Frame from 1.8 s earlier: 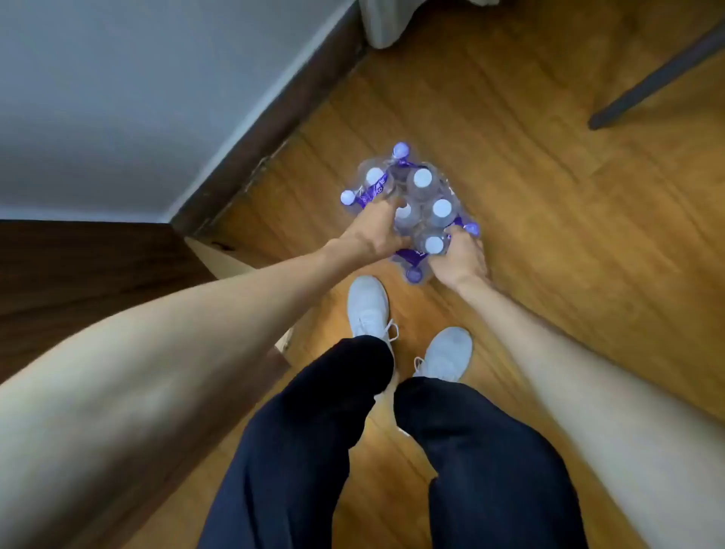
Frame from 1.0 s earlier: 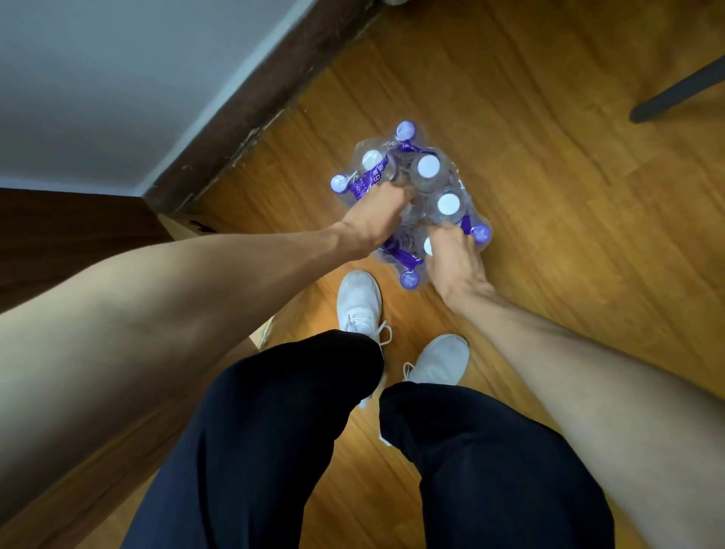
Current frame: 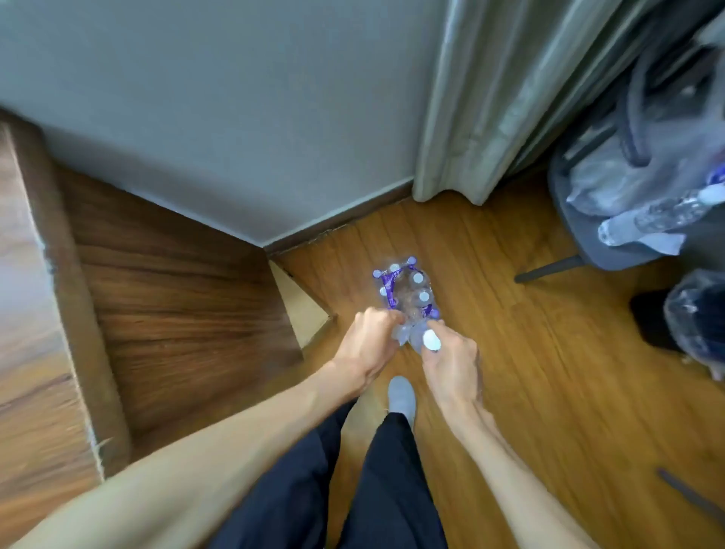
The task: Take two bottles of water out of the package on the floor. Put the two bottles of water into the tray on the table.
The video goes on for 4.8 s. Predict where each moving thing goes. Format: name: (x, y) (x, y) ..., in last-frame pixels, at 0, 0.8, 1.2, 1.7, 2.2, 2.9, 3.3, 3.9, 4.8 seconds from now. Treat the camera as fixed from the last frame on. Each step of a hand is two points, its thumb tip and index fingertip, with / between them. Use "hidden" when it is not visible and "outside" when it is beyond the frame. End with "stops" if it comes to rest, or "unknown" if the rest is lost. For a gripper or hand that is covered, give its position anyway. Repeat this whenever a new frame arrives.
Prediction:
clear water bottle with white cap: (401, 332) outside outside outside outside outside outside outside outside
clear water bottle with white cap: (423, 337) outside outside outside outside outside outside outside outside
left hand: (384, 339)/(404, 326) outside outside outside outside outside outside outside outside
right hand: (431, 345)/(426, 328) outside outside outside outside outside outside outside outside

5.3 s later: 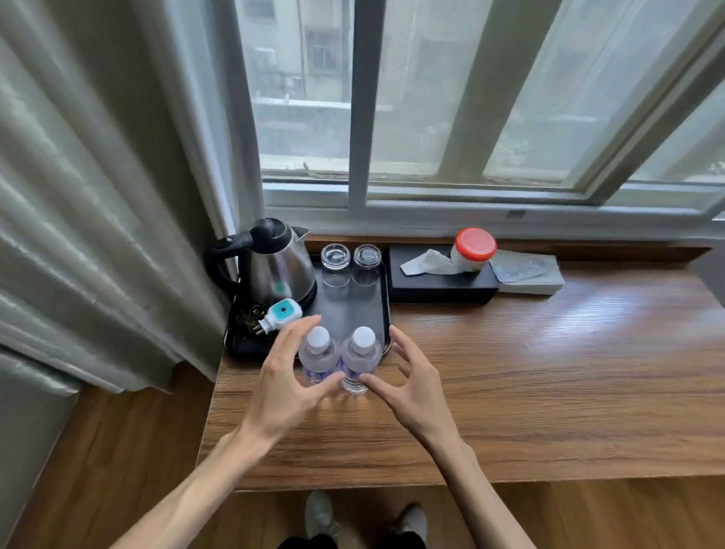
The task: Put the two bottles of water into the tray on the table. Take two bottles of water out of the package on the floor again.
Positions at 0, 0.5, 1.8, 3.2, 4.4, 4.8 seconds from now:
clear water bottle with white cap: hidden hidden hidden outside (672, 438) (671, 437)
clear water bottle with white cap: hidden hidden hidden outside (678, 453) (688, 451)
left hand: (346, 375)/(323, 317) (530, 384)/(512, 328) outside outside/(712, 426) (671, 437)/(677, 431) (675, 441)/(675, 432)
right hand: (358, 378)/(392, 324) (581, 427)/(599, 381) outside outside (674, 451)/(679, 445) (684, 449)/(689, 445)

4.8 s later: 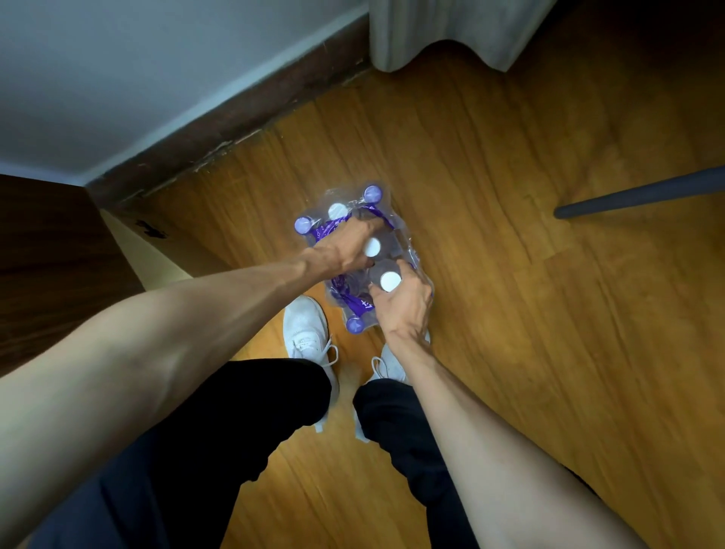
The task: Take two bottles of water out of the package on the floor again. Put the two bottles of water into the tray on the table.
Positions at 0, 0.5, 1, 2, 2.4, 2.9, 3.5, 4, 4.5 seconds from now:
clear water bottle with white cap: (375, 247) (337, 279) hidden hidden hidden hidden hidden hidden hidden
clear water bottle with white cap: (387, 277) (383, 316) hidden hidden hidden hidden hidden hidden hidden
left hand: (369, 261)/(383, 229) (345, 319)/(345, 241) unknown
right hand: (371, 281)/(399, 256) (352, 326)/(389, 290) unknown

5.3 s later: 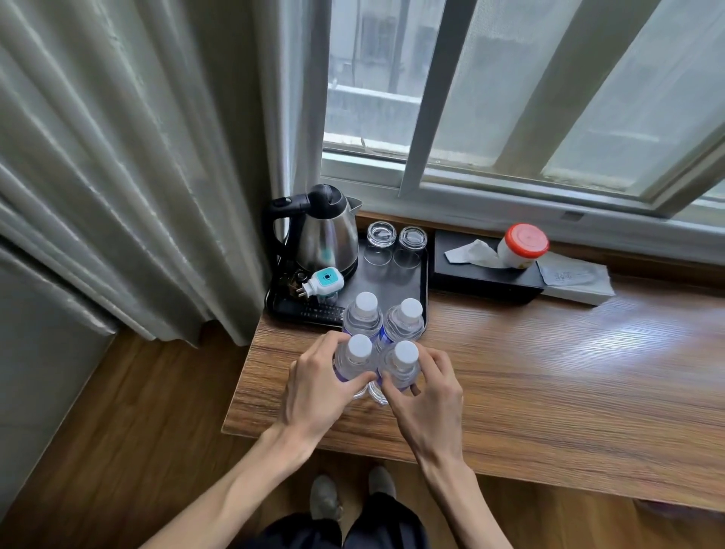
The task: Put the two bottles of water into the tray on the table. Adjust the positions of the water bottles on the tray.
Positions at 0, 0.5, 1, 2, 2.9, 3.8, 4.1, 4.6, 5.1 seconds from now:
clear water bottle with white cap: (355, 361) (356, 364) (360, 367) (320, 267) (397, 221) (394, 221) (395, 223) (396, 215) (396, 215)
clear water bottle with white cap: (397, 369) (399, 371) (400, 371) (484, 308) (425, 235) (424, 228) (423, 230) (426, 223) (426, 223)
left hand: (378, 376)/(354, 341) (378, 375)/(355, 338) (378, 395)/(351, 342) (324, 311)/(293, 272) (401, 255)/(381, 234) (404, 253)/(381, 231) (406, 254)/(384, 229) (363, 258)/(351, 227) (340, 357)/(348, 309)
right hand: (382, 374)/(401, 344) (385, 375)/(412, 338) (377, 390)/(408, 351) (449, 343)/(477, 312) (404, 261)/(422, 240) (401, 250)/(423, 228) (402, 254)/(426, 227) (434, 283)/(444, 253) (412, 364)/(409, 310)

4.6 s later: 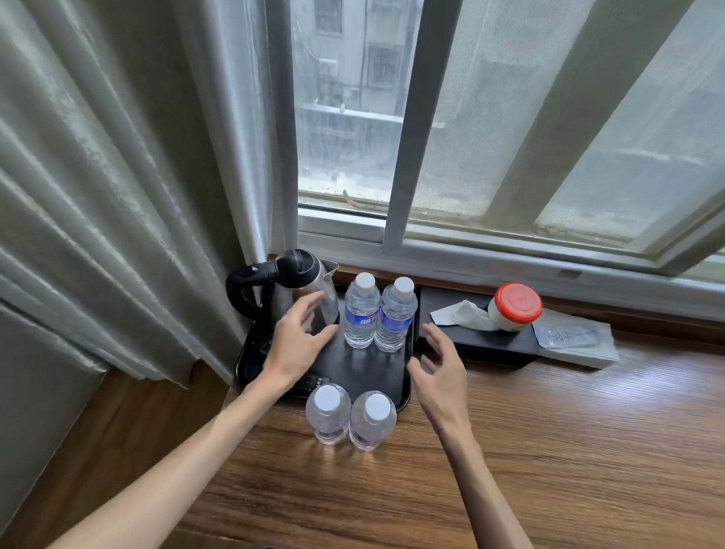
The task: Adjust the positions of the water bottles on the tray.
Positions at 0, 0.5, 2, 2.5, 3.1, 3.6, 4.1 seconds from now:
clear water bottle with white cap: (328, 413) (328, 413) (358, 339) stops
clear water bottle with white cap: (372, 420) (372, 420) (398, 345) stops
left hand: (334, 332)/(323, 297) (304, 449)/(317, 388) (381, 359)/(359, 334) (372, 356)/(354, 330) (371, 359)/(350, 328) (366, 363)/(349, 334) (368, 360)/(350, 336)
right hand: (411, 362)/(422, 326) (384, 461)/(384, 391) (375, 356)/(402, 331) (370, 353)/(398, 330) (368, 359)/(400, 327) (374, 362)/(395, 331) (375, 363)/(398, 334)

